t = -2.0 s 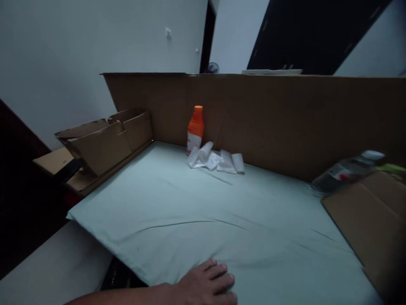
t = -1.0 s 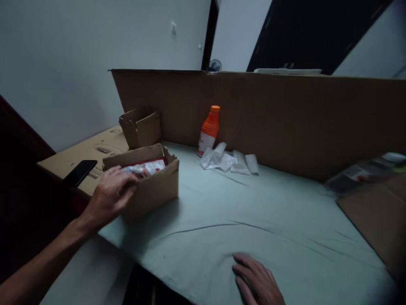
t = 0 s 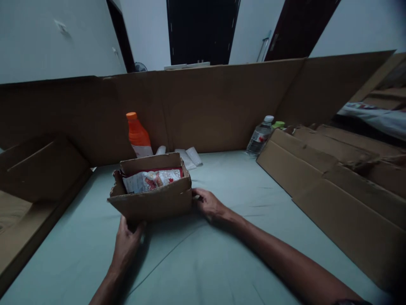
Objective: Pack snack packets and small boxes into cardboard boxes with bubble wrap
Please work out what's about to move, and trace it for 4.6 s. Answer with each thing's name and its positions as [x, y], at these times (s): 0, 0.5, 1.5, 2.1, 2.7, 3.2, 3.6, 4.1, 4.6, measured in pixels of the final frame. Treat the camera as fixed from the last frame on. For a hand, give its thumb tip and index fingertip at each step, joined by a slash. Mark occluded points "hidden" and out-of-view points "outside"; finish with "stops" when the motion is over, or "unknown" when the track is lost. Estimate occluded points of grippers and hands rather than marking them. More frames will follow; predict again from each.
bubble wrap sheet: [162, 152] [164, 154] [204, 235] [203, 260] [181, 271] [182, 285] [175, 281] [178, 276] [175, 276]
left hand: [144, 218]/[136, 209] [144, 219]/[137, 212] [204, 287]/[200, 248] outside outside outside outside outside outside/[166, 304]
right hand: [197, 200]/[185, 192] [163, 149]/[163, 150] [211, 278]/[206, 261] outside/[201, 297] [166, 301]/[161, 281] outside outside outside outside

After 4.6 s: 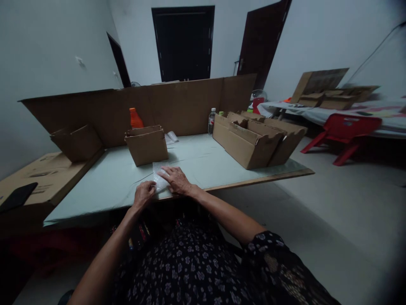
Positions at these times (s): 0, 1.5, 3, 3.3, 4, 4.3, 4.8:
small cardboard box with white snack packet: [147, 146] [147, 146] [150, 142] [150, 141] [149, 138] [149, 139] [171, 146]
bubble wrap sheet: [160, 178] [165, 184] [177, 128] [149, 120] [143, 139] [146, 137] [168, 137]
left hand: [158, 185]/[156, 180] [160, 178]/[156, 175] [143, 139]/[147, 140] [144, 142]/[148, 143] [144, 139]/[147, 136] [136, 145]/[127, 138] [159, 145]/[157, 143]
right hand: [169, 186]/[158, 174] [172, 187]/[169, 182] [177, 130]/[179, 133] [156, 124]/[154, 125] [149, 142]/[146, 141] [173, 127]/[173, 127] [185, 144]/[185, 140]

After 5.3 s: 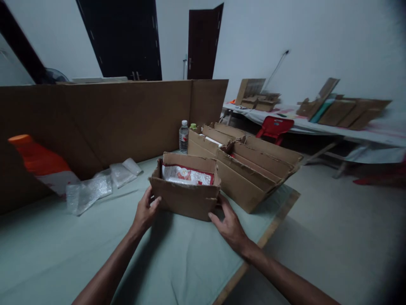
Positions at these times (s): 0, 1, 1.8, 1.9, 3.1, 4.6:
small cardboard box with white snack packet: [186, 188] [194, 154] stops
small cardboard box with red snack packet: outside outside outside outside [71, 234] [69, 229]
bubble wrap sheet: [89, 192] [89, 192] [89, 192] [89, 192] [89, 192] [148, 246]
left hand: [162, 194]/[158, 184] [195, 231]/[195, 217] outside outside [58, 269]/[44, 269] outside
right hand: [210, 210]/[213, 192] [200, 195]/[197, 190] [94, 260]/[81, 251] [95, 259]/[82, 251] [124, 203]/[118, 204] [159, 258]/[169, 259]

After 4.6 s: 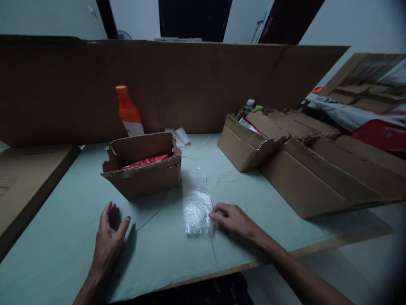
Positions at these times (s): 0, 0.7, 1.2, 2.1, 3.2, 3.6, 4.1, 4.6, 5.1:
small cardboard box with red snack packet: [145, 168] [148, 154] stops
bubble wrap sheet: [197, 203] [199, 203] [179, 214] [139, 240] [170, 227] [163, 226] [163, 232] [160, 230] [166, 241]
left hand: [128, 213]/[111, 200] [137, 178]/[126, 171] [166, 235]/[153, 215] [111, 234]/[110, 225] [151, 235]/[151, 218] [151, 270]/[153, 238] [133, 242]/[135, 241] [129, 240]/[122, 223] [133, 242]/[133, 226]
right hand: [209, 215]/[215, 220] [187, 163]/[185, 156] [190, 204]/[185, 195] [163, 218]/[157, 205] [199, 227]/[191, 210] [199, 233]/[183, 231] [192, 215]/[192, 219] [180, 213]/[179, 203] [190, 228]/[182, 214]

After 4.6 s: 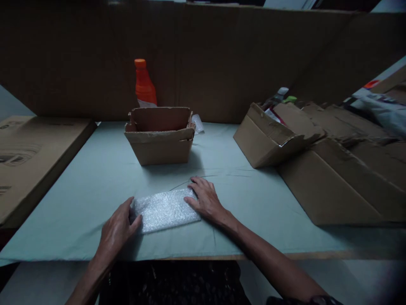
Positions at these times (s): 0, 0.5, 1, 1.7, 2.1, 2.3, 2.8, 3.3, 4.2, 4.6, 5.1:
bubble wrap sheet: [166, 210] [171, 220] [168, 212] [166, 204] [167, 202] [172, 204] [169, 204] [171, 206] [173, 221] [173, 223] [172, 206]
left hand: [137, 214]/[132, 199] [141, 216]/[142, 202] [148, 185]/[152, 170] [163, 241]/[176, 228] [163, 230]/[168, 219] [162, 230]/[164, 210] [160, 213]/[161, 206] [160, 231]/[163, 213] [163, 211]/[162, 199] [162, 214]/[164, 201] [156, 184]/[158, 172]
right hand: [187, 198]/[187, 189] [195, 214]/[189, 200] [189, 233]/[181, 207] [185, 244]/[170, 224] [176, 228]/[169, 213] [174, 218]/[170, 217] [181, 215]/[175, 206] [176, 222]/[169, 219] [174, 209]/[176, 210] [172, 220]/[170, 197] [176, 204]/[182, 203]

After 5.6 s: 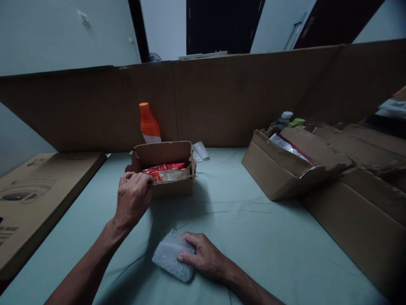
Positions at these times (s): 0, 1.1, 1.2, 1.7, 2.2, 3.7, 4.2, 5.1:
small cardboard box with red snack packet: [163, 170] [165, 225] [164, 223] [164, 217] [162, 218] [223, 253] outside [357, 245]
bubble wrap sheet: [173, 256] [145, 232] [143, 231] [145, 228] [155, 227] [217, 257] [366, 267] [334, 221]
left hand: [149, 181]/[152, 184] [131, 278]/[145, 270] [130, 276]/[143, 270] [131, 269]/[141, 271] [109, 268]/[100, 238] [187, 265]/[183, 265] outside/[297, 251] [321, 302]/[315, 259]
right hand: [179, 260]/[184, 256] [155, 231]/[156, 230] [152, 226]/[154, 229] [153, 229]/[157, 227] [219, 235]/[216, 214] outside/[295, 252] outside outside

